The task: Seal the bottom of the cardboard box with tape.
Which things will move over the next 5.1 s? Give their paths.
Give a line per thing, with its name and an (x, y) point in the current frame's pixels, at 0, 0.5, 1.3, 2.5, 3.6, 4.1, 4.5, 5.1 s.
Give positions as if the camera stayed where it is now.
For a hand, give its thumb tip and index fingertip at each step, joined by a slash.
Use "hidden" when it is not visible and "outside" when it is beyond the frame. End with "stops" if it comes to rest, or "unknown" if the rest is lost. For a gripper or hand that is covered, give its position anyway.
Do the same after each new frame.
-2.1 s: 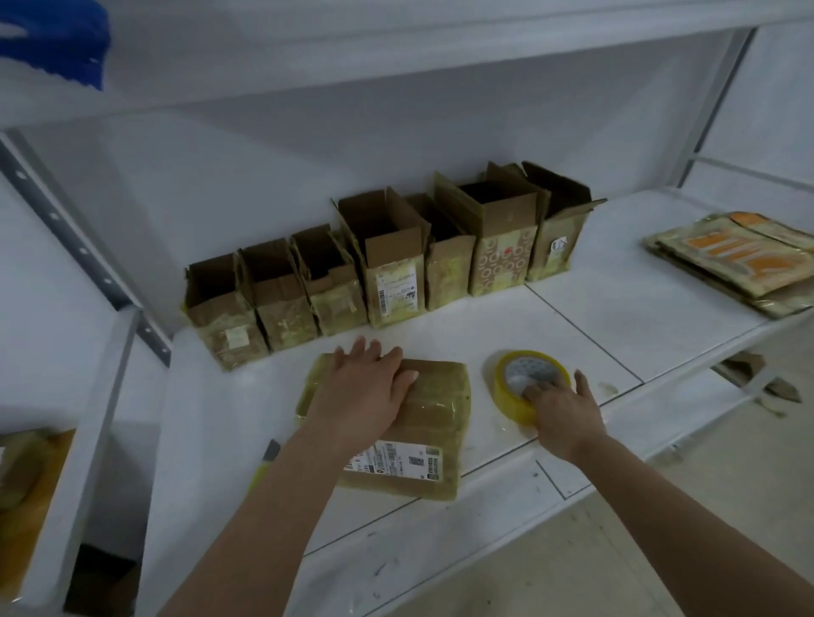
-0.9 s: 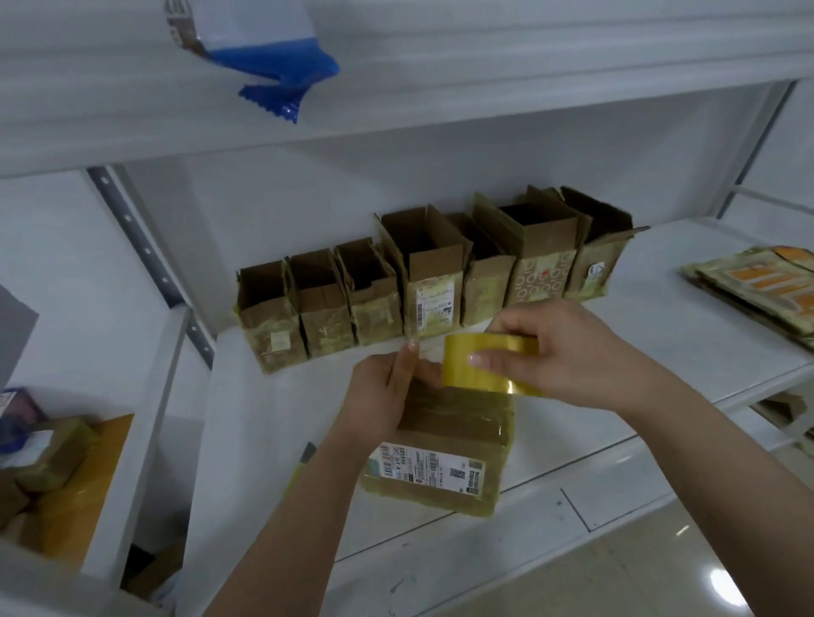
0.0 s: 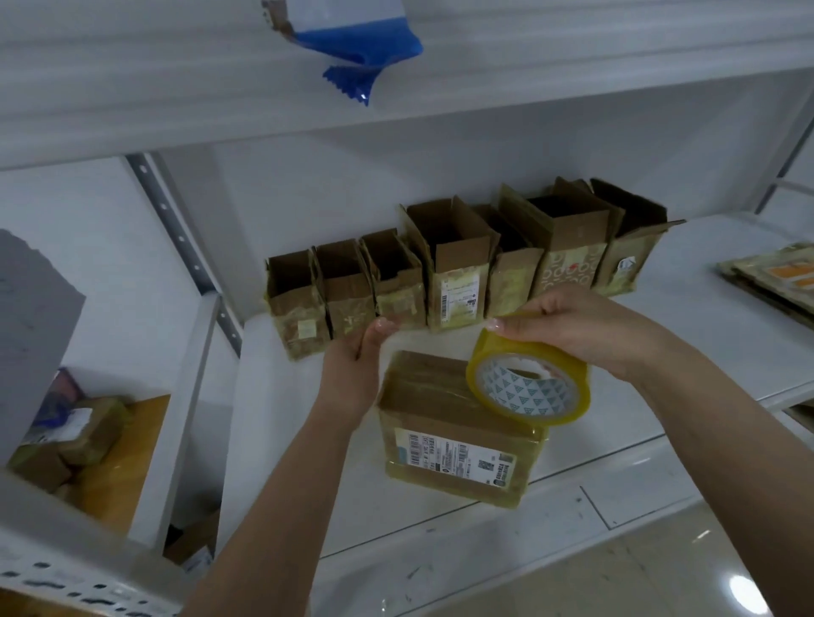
taped cardboard box with shipping label: (458, 433) (455, 432) (464, 434) (476, 435) (477, 443) (469, 434) (461, 424) (461, 424)
yellow packing tape roll: (528, 377) (496, 374) (497, 367) (603, 392) (588, 465) (587, 456) stops
left hand: (381, 317)/(400, 320) (366, 366)/(389, 374) (432, 368)/(416, 315) (489, 450)/(467, 347) (517, 346)/(489, 360) (493, 350)/(497, 343) (340, 436)/(319, 424) (328, 441)/(304, 457)
right hand: (491, 326)/(496, 352) (437, 304)/(481, 327) (457, 314)/(454, 307) (565, 327)/(578, 361) (548, 402)/(578, 441) (549, 398)/(535, 405) (547, 400)/(542, 404) (545, 394)/(538, 398)

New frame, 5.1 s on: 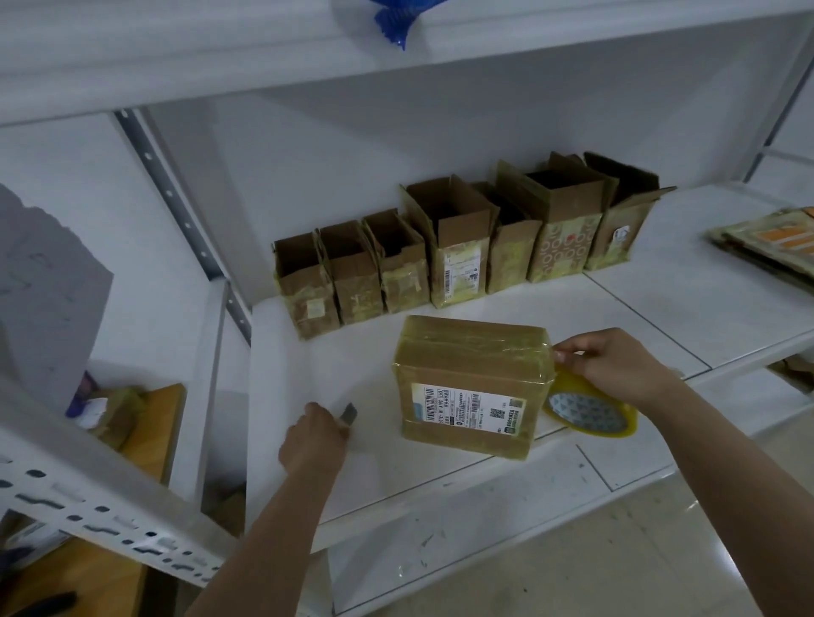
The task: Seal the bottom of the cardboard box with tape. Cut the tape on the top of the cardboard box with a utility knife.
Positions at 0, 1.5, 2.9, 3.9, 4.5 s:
yellow packing tape roll: (589, 406) (624, 413) (620, 434) (632, 421) (627, 460)
yellow utility knife: (343, 421) (575, 311) (547, 307) (585, 363) (546, 307)
left hand: (344, 410)/(322, 426) (561, 311)/(562, 342) (551, 319)/(528, 321) (570, 354)/(545, 358) (554, 337)/(522, 312)
right hand: (550, 351)/(543, 355) (584, 364)/(571, 363) (580, 373)/(578, 380) (609, 352)/(590, 360) (600, 403)/(598, 417)

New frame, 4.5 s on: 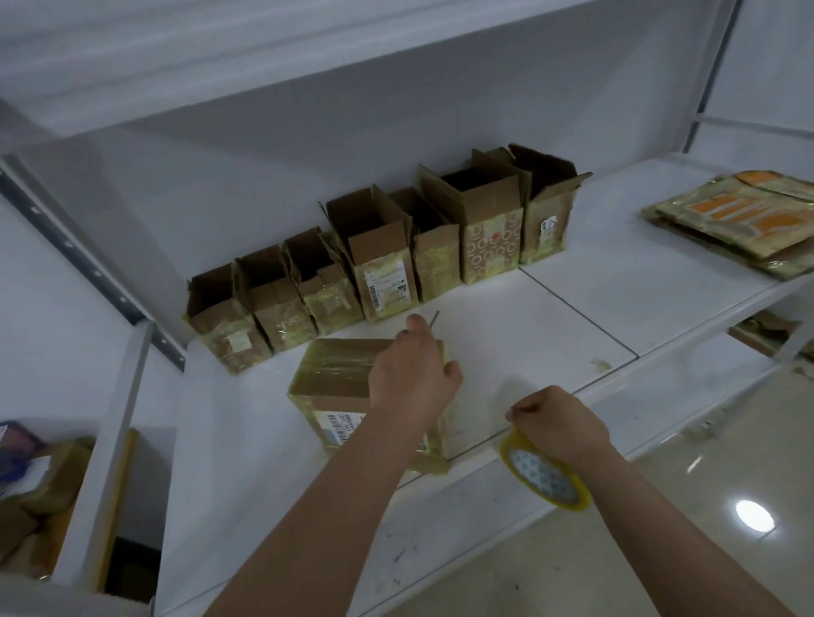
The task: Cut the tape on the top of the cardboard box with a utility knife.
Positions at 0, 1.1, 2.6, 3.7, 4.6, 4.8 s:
taped cardboard box with shipping label: (362, 401) (310, 427) (327, 416) stops
yellow packing tape roll: (543, 469) (438, 430) (346, 421) (428, 428) (434, 455) (428, 468)
yellow utility knife: (430, 326) (348, 389) (266, 380) (194, 427) (263, 458) (262, 458)
left hand: (452, 353)/(420, 330) (371, 395)/(356, 384) (296, 355)/(294, 378) (222, 403)/(208, 448) (284, 439)/(287, 474) (286, 433)/(286, 474)
right hand: (514, 412)/(516, 425) (395, 368)/(390, 377) (313, 357)/(324, 324) (349, 382)/(385, 375) (372, 414)/(394, 415) (372, 408)/(394, 424)

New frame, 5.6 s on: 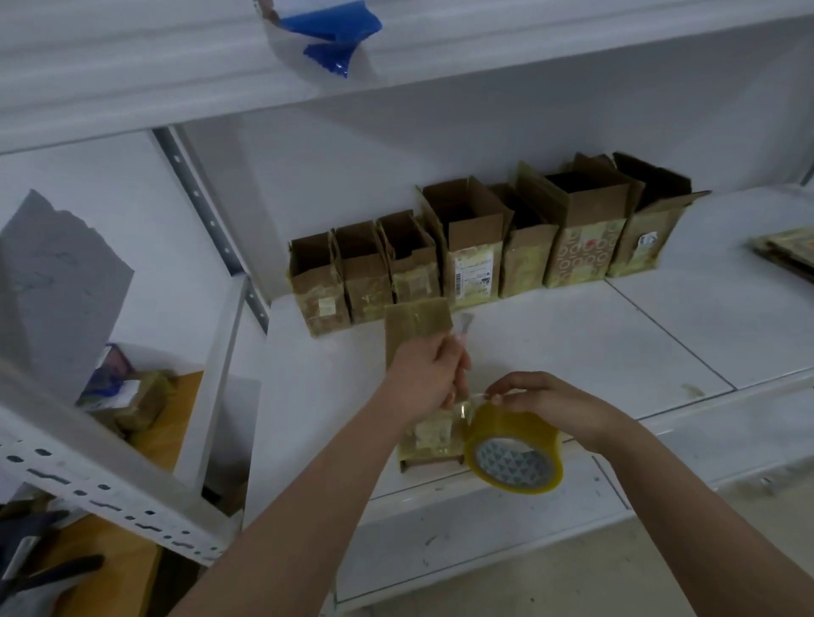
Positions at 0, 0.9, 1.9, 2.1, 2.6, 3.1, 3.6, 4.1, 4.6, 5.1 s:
taped cardboard box with shipping label: (425, 388) (425, 388) (430, 394) (434, 394) (447, 406) (427, 372) (417, 383) (432, 366) (422, 363) (422, 363)
yellow packing tape roll: (513, 452) (582, 431) (586, 427) (583, 422) (576, 418) (577, 407) (574, 402) (551, 388) (531, 407) (545, 401)
yellow utility knife: (459, 336) (496, 378) (465, 344) (428, 330) (429, 337) (429, 314) (426, 331) (424, 350) (460, 330) (353, 330)
left hand: (459, 329)/(469, 367) (493, 370)/(475, 399) (484, 357)/(483, 379) (455, 323)/(457, 338) (453, 396)/(426, 313) (432, 386)/(447, 302) (487, 393)/(475, 318) (449, 359)/(460, 334) (505, 334)/(476, 355) (383, 318)/(357, 348)
right hand: (488, 395)/(484, 398) (521, 375)/(517, 386) (542, 353)/(538, 366) (539, 347)/(534, 361) (538, 346)/(530, 358) (547, 337)/(538, 349) (546, 333)/(537, 345) (518, 320)/(506, 328) (501, 331)/(489, 334) (514, 339)/(512, 326)

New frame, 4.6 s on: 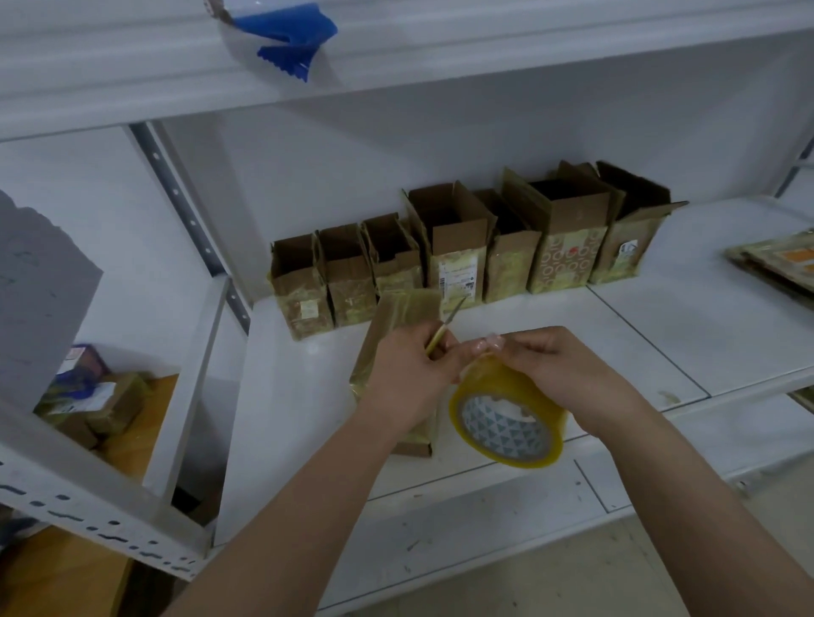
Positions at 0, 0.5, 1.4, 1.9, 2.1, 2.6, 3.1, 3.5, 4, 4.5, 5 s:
yellow packing tape roll: (506, 415) (519, 409) (473, 450) (469, 449) (473, 446) (482, 458) (507, 453) (522, 456) (535, 472) (528, 425) (510, 372)
yellow utility knife: (438, 336) (327, 335) (328, 389) (306, 379) (371, 304) (416, 330) (446, 374) (460, 395) (447, 348) (451, 349) (446, 366)
left hand: (483, 341)/(453, 361) (361, 323)/(334, 353) (352, 373)/(351, 409) (344, 364)/(330, 394) (384, 300)/(390, 335) (420, 323)/(419, 359) (448, 366)/(432, 394) (451, 384)/(433, 389) (428, 376)/(424, 357) (510, 362)/(485, 369) (495, 374)/(491, 387)
right hand: (478, 338)/(467, 340) (489, 346)/(490, 333) (432, 383)/(454, 393) (433, 382)/(451, 390) (436, 380)/(448, 391) (443, 406)/(453, 406) (473, 399)/(465, 408) (480, 388)/(472, 396) (502, 405)/(494, 415) (510, 358)/(493, 360) (506, 343)/(506, 335)

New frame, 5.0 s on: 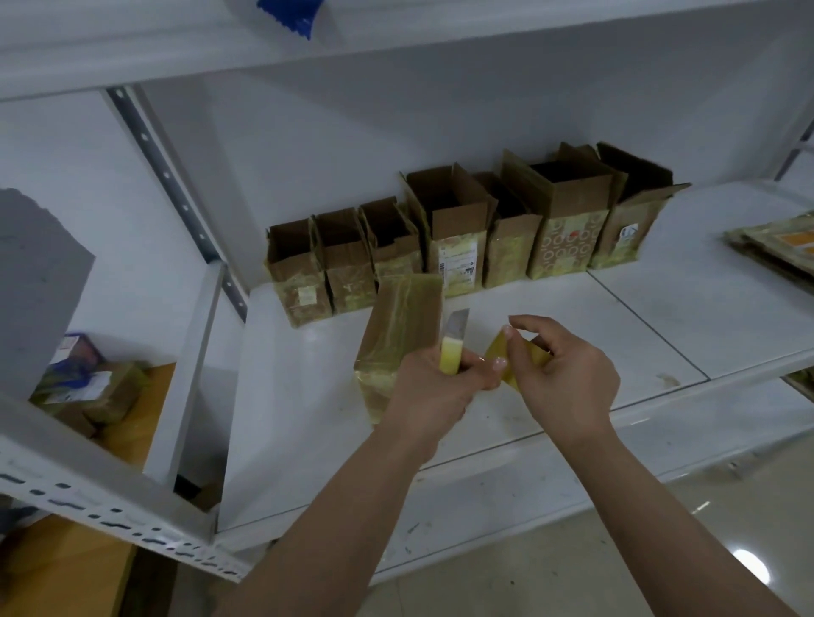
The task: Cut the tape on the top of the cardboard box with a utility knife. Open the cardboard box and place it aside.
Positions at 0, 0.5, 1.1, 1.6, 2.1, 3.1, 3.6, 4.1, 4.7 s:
taped cardboard box with shipping label: (398, 346) (398, 346) (398, 346) (397, 349) (396, 318) (438, 393) (451, 404) (446, 413) (434, 394)
yellow packing tape roll: (514, 356) (506, 368) (528, 393) stops
yellow utility knife: (452, 350) (296, 372) (299, 409) (302, 437) stops
left hand: (499, 358)/(496, 371) (309, 370)/(311, 364) (353, 350)/(352, 334) (379, 369)/(374, 333) (385, 310)/(367, 275) (366, 289)/(401, 238) (400, 293)/(430, 274) (357, 282)/(409, 286) (366, 299)/(402, 281)
right hand: (510, 327)/(509, 319) (508, 363)/(509, 351) (444, 338)/(444, 325) (404, 372)/(414, 328) (410, 307)/(430, 269) (492, 319)/(484, 279) (500, 317)/(484, 269) (510, 279)/(458, 253) (479, 304)/(458, 277)

